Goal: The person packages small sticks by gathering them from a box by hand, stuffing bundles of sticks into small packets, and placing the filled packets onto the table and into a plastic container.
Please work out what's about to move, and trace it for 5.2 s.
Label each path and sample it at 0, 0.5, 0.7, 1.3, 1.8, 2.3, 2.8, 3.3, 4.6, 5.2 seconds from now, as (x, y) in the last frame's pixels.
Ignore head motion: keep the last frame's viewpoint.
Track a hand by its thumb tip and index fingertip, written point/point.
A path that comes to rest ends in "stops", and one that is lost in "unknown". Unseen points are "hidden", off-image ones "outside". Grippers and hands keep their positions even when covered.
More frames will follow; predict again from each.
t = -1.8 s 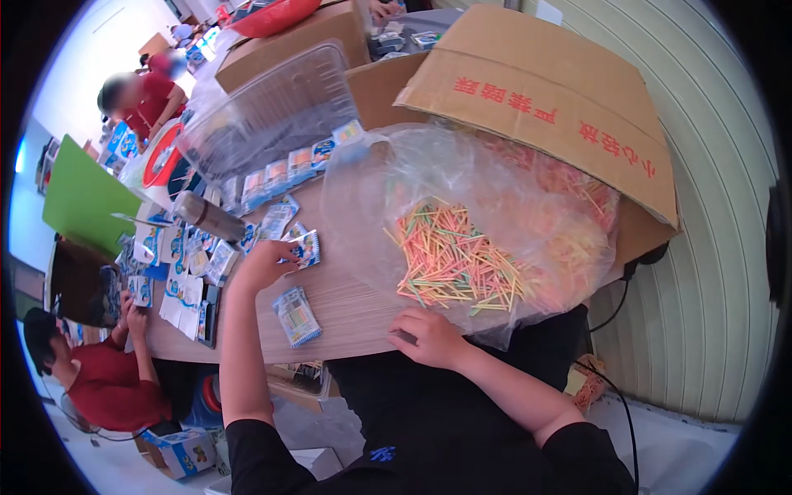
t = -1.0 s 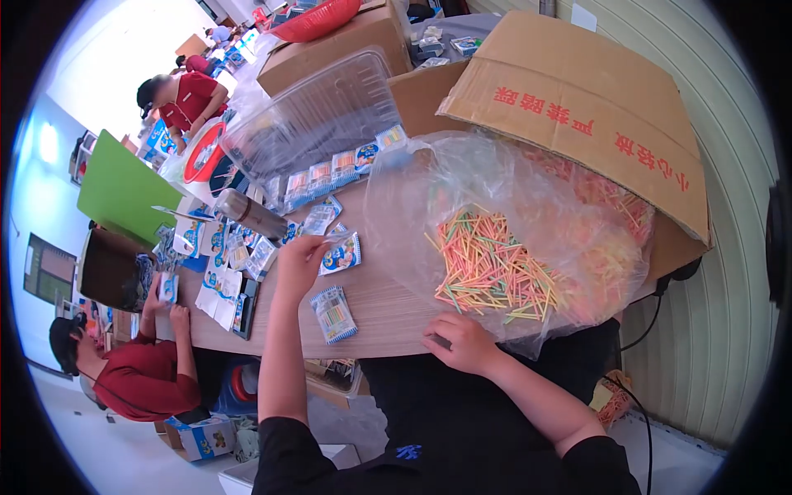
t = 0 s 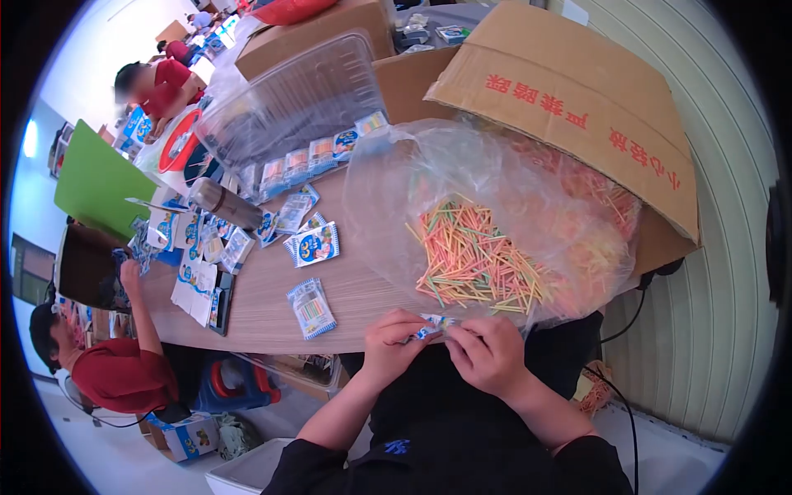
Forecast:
blue and white snack packet: (431, 328) (438, 340) (432, 348) (431, 354) (441, 360) (436, 346) (407, 319) stops
bundle of colored sticks: hidden hidden hidden hidden hidden hidden hidden hidden (526, 209) (472, 245)
left hand: (428, 334)/(429, 326) (432, 351)/(439, 318) (428, 361)/(443, 313) (433, 369)/(445, 327) (430, 363)/(435, 343) (428, 342)/(429, 331) (416, 313)/(407, 305) (420, 315)/(411, 304) stops
right hand: (451, 342)/(455, 332) (452, 356)/(451, 346) (451, 365)/(445, 355) (438, 371)/(439, 361) (428, 394)/(432, 369) (432, 380)/(431, 351) (570, 220)/(574, 190) (587, 223)/(581, 198) (527, 220)/(532, 206) (449, 248)/(472, 260)

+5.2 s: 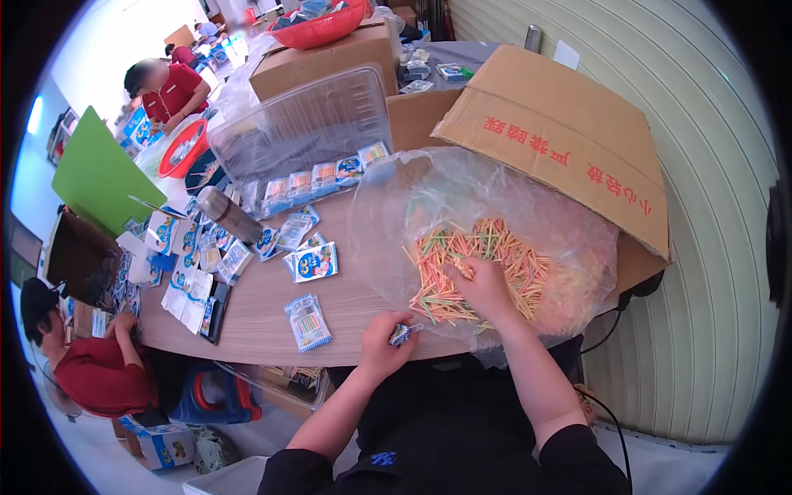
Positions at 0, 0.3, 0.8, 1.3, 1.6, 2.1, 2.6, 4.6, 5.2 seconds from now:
blue and white snack packet: (402, 333) (418, 316) (418, 326) (451, 365) (456, 360) (451, 361) (382, 330) (381, 327) (389, 331)
bundle of colored sticks: (463, 267) (454, 294) (471, 291) (456, 310) (460, 315) (458, 319) (472, 327) (474, 329) (423, 311)
left hand: (415, 330)/(408, 319) (444, 328)/(434, 317) (450, 339)/(437, 329) (437, 356)/(461, 305) (437, 353)/(460, 305) (439, 353)/(457, 313) (397, 327)/(369, 291) (401, 325)/(365, 286) (410, 334)/(371, 289)
right hand: (442, 269)/(462, 281) (453, 254)/(444, 279) (444, 275)/(432, 296) (431, 295)/(449, 306) (432, 294)/(453, 308) (434, 296)/(452, 312) (444, 299)/(462, 318) (449, 301)/(463, 319) (394, 301)/(383, 284)

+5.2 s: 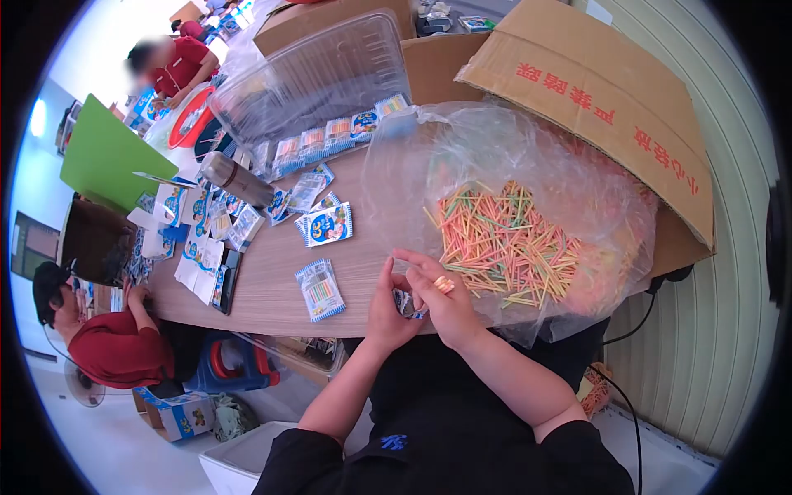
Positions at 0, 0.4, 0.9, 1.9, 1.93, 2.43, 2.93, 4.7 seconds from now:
blue and white snack packet: (406, 303) (408, 302) (414, 312) (426, 331) (427, 332) (424, 321) (425, 320) (318, 304)
bundle of colored sticks: (443, 285) (437, 290) (422, 302) hidden hidden hidden hidden hidden
left hand: (429, 306)/(386, 257) (428, 302)/(387, 254) (425, 302)/(387, 257) (435, 329)/(436, 313) (434, 329)/(436, 313) (432, 328)/(436, 309) (430, 322)/(434, 306) (319, 307)/(310, 274)
right hand: (410, 273)/(399, 252) (405, 274)/(395, 259) (386, 303)/(388, 278) (446, 330)/(430, 314) (447, 330)/(431, 314) (454, 326)/(444, 296) (449, 325)/(445, 299) (448, 325)/(448, 304)

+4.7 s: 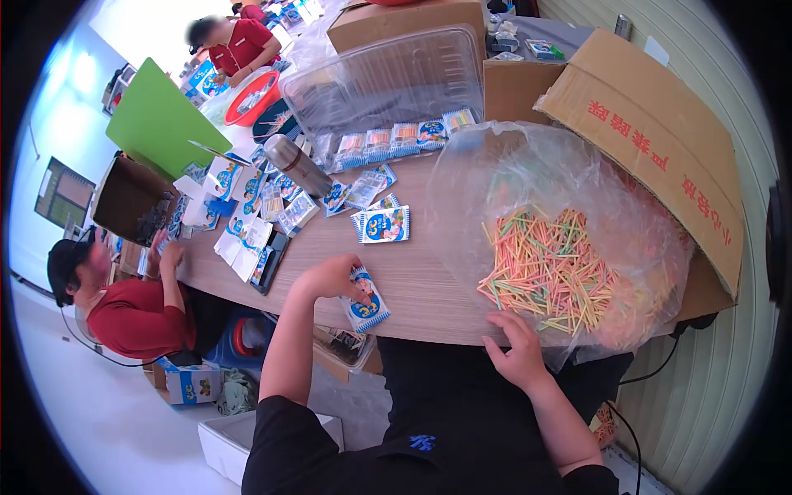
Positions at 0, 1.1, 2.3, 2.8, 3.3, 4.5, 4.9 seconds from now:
blue and white snack packet: (363, 301) (364, 274) (433, 126) stops
blue-edged packet of sticks: (369, 317) (374, 284) hidden hidden hidden hidden hidden
left hand: (364, 304)/(358, 271) (365, 286)/(357, 270) (428, 133)/(429, 128) (428, 152)/(427, 116) (430, 150)/(431, 115) (378, 243)/(382, 227) (381, 236)/(380, 224)
right hand: (487, 340)/(492, 320) (487, 341)/(491, 322) (477, 344)/(483, 339) (477, 345)/(481, 339) (478, 345)/(482, 339) (709, 344)/(711, 344) (705, 254)/(713, 266)

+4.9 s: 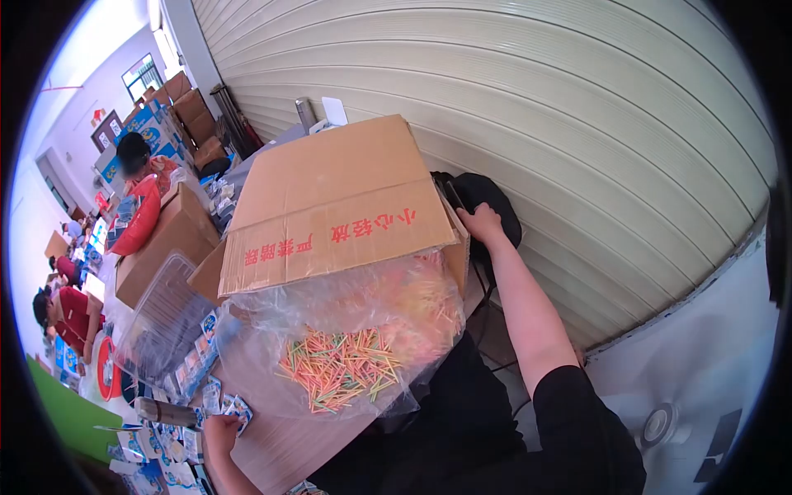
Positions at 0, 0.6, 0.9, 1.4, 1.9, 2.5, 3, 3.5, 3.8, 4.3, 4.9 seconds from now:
blue and white snack packet: hidden hidden hidden hidden (221, 421) (321, 423) (351, 444) (351, 442) (335, 437) stops
left hand: (241, 424)/(234, 418) (244, 423)/(235, 421) (242, 421)/(233, 420) (240, 417)/(233, 415) (232, 424)/(228, 427) (326, 437)/(315, 427) (357, 450)/(344, 434) (343, 446)/(335, 440) (346, 439)/(336, 434) (337, 430)/(325, 429) (336, 430)/(327, 428)
right hand: (459, 212)/(479, 206) (453, 211)/(478, 198) (450, 216)/(472, 207) (477, 283)/(485, 286) (350, 435)/(346, 423) (340, 432)/(327, 427) (351, 462)/(349, 450) (358, 468)/(363, 454) (344, 442)/(341, 433) (344, 323)/(332, 303) (327, 305)/(318, 306)

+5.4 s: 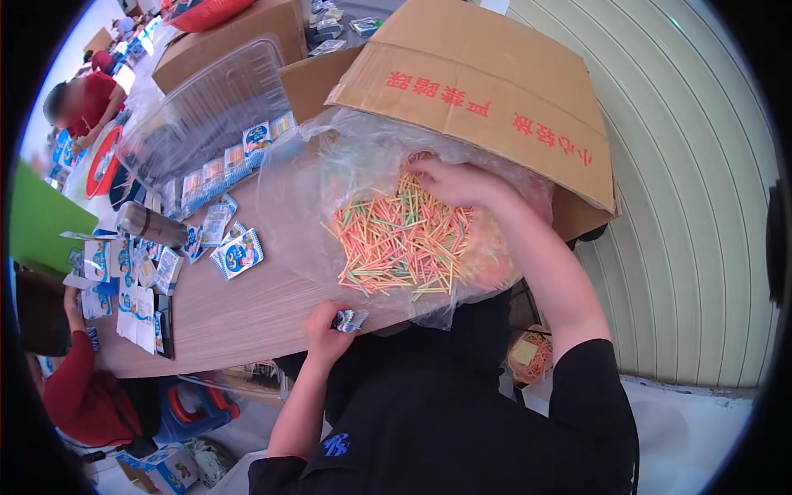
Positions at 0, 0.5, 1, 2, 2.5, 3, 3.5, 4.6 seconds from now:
right hand: (418, 180)/(408, 168) (479, 231)/(474, 220) (447, 315)/(440, 295) (440, 277)/(450, 252) (481, 241)/(475, 221) (461, 232)/(466, 223) (406, 203)/(416, 191) (387, 230)/(407, 196)

